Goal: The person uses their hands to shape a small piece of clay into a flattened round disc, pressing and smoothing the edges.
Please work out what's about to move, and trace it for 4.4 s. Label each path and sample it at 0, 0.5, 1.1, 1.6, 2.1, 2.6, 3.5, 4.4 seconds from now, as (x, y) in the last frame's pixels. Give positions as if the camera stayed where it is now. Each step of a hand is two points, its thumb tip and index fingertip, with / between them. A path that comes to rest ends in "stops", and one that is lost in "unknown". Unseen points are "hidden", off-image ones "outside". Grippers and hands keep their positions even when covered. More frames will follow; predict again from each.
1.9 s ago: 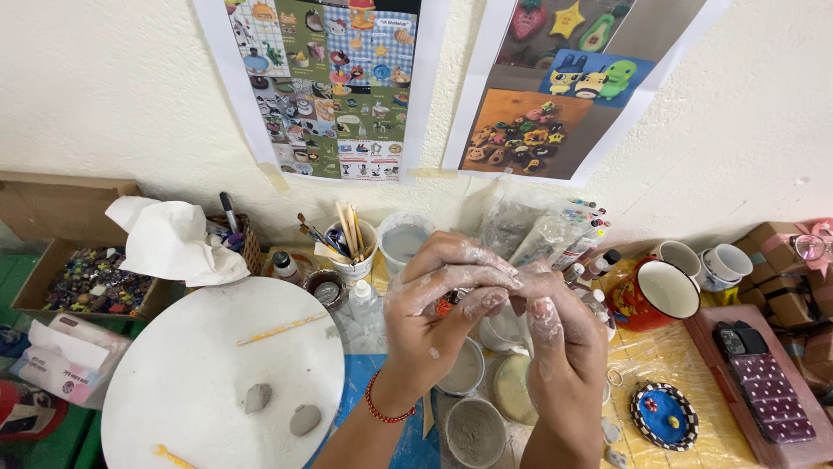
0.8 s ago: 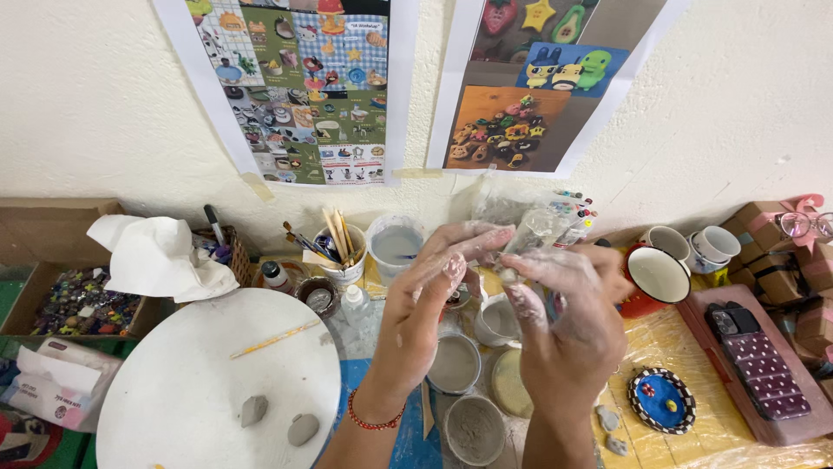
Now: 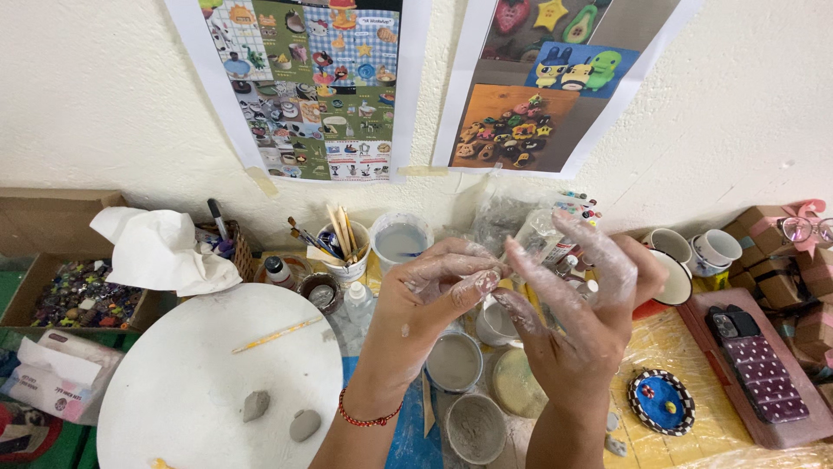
tiny piece of gray clay: (502, 270) hidden hidden hidden hidden (494, 290) hidden hidden
left hand: (483, 287)/(499, 274) (491, 291)/(497, 283) (490, 309)/(496, 293) (501, 295)/(512, 283) (354, 226)/(490, 189) (345, 222)/(472, 179) (350, 226)/(445, 177) (317, 223)/(392, 173)
right hand: (489, 289)/(510, 251) (484, 296)/(500, 265) (489, 304)/(502, 278) (492, 288)/(511, 267) (535, 281)/(548, 285) (501, 286)/(513, 276) (464, 291)/(456, 267) (411, 345)/(398, 292)

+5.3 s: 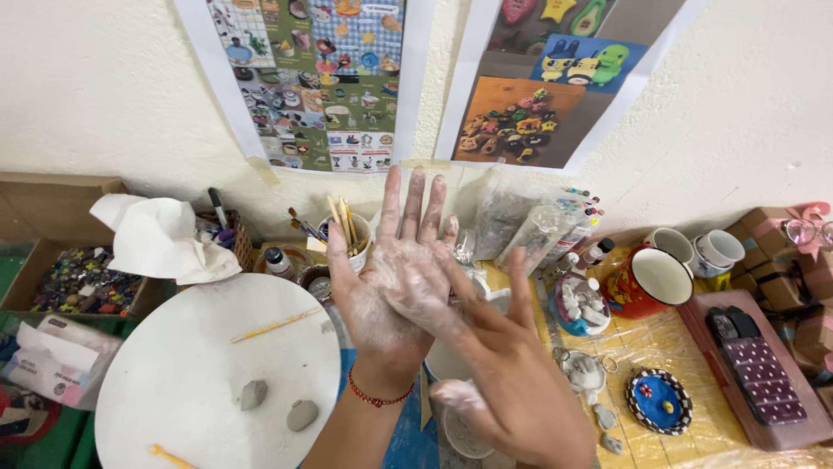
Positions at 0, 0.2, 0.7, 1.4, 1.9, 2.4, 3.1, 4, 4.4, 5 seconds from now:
tiny piece of gray clay: hidden hidden (410, 314) (415, 314) (419, 314) (500, 283) (508, 298) hidden hidden hidden
left hand: (327, 223)/(401, 166) (318, 232)/(396, 167) (305, 230)/(381, 163) (314, 232)/(392, 165) (329, 228)/(407, 162) (484, 281)/(507, 277) (492, 304)/(507, 293) (501, 311)/(506, 292) (502, 317)/(510, 293) (491, 316)/(500, 285)
right hand: (430, 383)/(412, 286) (462, 384)/(423, 287) (503, 385)/(449, 283) (453, 371)/(429, 287) (437, 332)/(437, 288) (511, 297)/(555, 273) (508, 313)/(522, 302) (509, 315)/(521, 301) (506, 314)/(517, 288) (500, 314)/(514, 286)

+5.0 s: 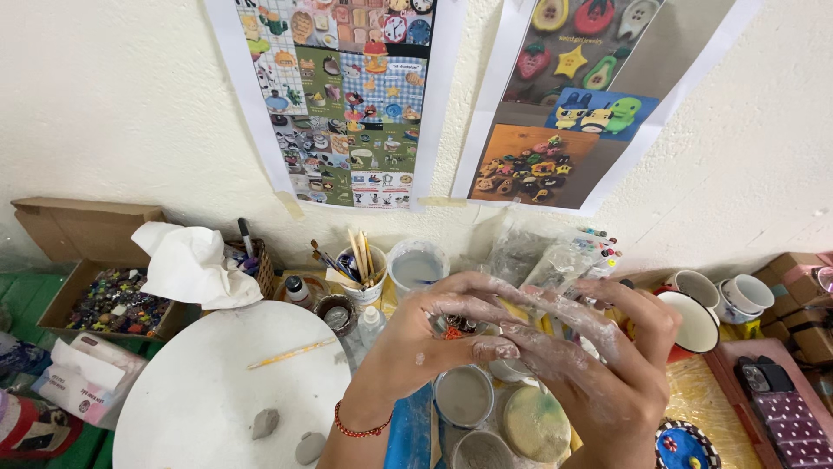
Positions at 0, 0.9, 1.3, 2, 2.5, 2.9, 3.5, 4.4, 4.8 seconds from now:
left hand: (500, 355)/(509, 325) (489, 292)/(510, 266) (487, 294)/(517, 287) (515, 347)/(532, 338) (505, 352)/(519, 331) (507, 353)/(518, 334) (511, 342)/(505, 327) (509, 348)/(515, 322) (511, 344)/(543, 346)
right hand: (509, 354)/(522, 327) (511, 340)/(536, 324) (507, 349)/(537, 331) (505, 343)/(536, 329) (511, 350)/(541, 331) (521, 355)/(536, 328) (487, 432)/(475, 405) (503, 394)/(521, 370) (527, 356)/(541, 361)

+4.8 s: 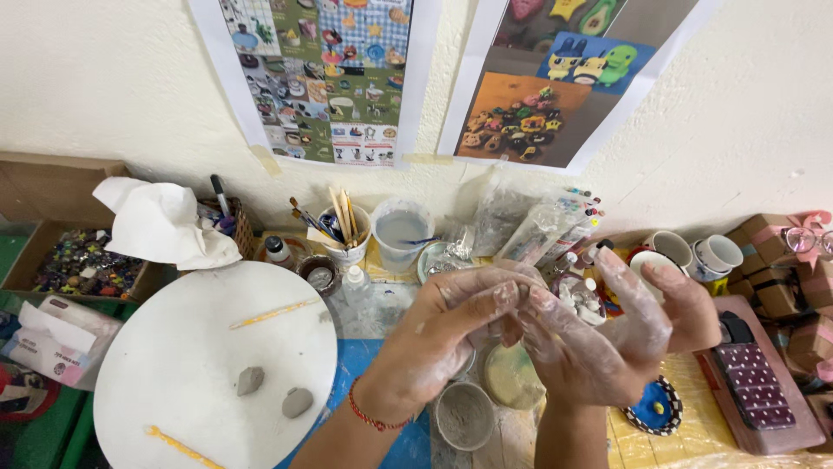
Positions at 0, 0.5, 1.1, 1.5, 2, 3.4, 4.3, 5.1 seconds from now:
tiny piece of gray clay: (523, 292) (541, 310) (520, 324) (531, 310) (527, 308) (546, 298) (516, 299) (520, 298)
left hand: (504, 294)/(536, 295) (527, 311)/(555, 316) (523, 343)/(524, 321) (525, 328)/(533, 297) (522, 328)/(527, 297) (479, 276)/(503, 270) (500, 292)/(515, 280) (500, 310)/(510, 293)
right hand: (520, 305)/(534, 310) (547, 327)/(562, 337) (524, 320)/(536, 334) (523, 311)/(557, 337) (519, 309)/(549, 312) (541, 316)/(559, 289) (508, 325)/(539, 295) (524, 315)/(548, 285)

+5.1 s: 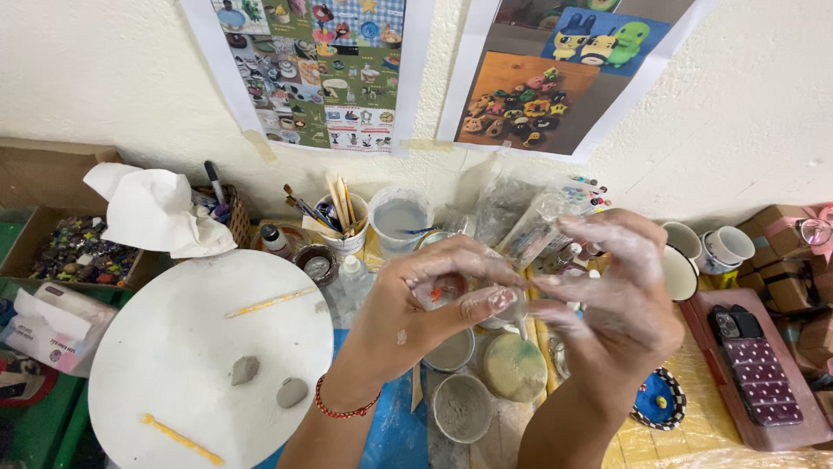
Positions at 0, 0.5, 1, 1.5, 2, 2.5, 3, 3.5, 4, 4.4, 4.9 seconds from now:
tiny piece of gray clay: (521, 292) hidden hidden hidden hidden hidden hidden hidden hidden hidden (461, 302)
round gray clay disc: (292, 392) (292, 392) (292, 392) (289, 391) (358, 341) (530, 275) (548, 277) (512, 277) (499, 289) (511, 293) (503, 302)
left hand: (499, 304)/(510, 286) (410, 358)/(415, 343) (229, 465)/(227, 434) (240, 448)/(240, 425) (276, 374)/(278, 347) (435, 286)/(434, 255) (475, 296)/(469, 277) (449, 285)/(448, 262) (436, 279)/(436, 264) (453, 304)/(437, 287) (462, 323)/(450, 298)
right hand: (524, 310)/(550, 279) (458, 260)/(446, 281) (289, 407)/(278, 357) (285, 412)/(292, 382) (345, 361)/(353, 333) (525, 304)/(526, 238) (557, 308)/(547, 255) (502, 293)/(521, 272) (481, 284)/(519, 291) (501, 312)/(511, 267) (499, 323)/(501, 286)

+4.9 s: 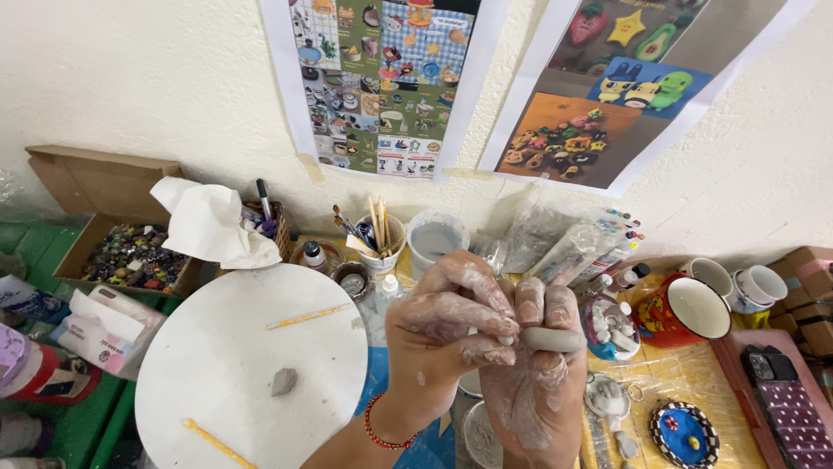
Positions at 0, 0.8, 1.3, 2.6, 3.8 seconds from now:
tiny piece of gray clay: (515, 339) (510, 310) (502, 286) (510, 292) (488, 313)
round gray clay disc: (552, 340) (543, 316) (533, 289) (535, 285) (516, 299)
left hand: (515, 360)/(505, 334) (507, 324)/(508, 298) (487, 299)/(500, 271) (488, 297)/(490, 280) (477, 322)/(481, 306)
right hand: (555, 363)/(552, 324) (537, 334)/(532, 300) (531, 307)/(514, 292) (552, 302)/(519, 289) (526, 325)/(504, 307)

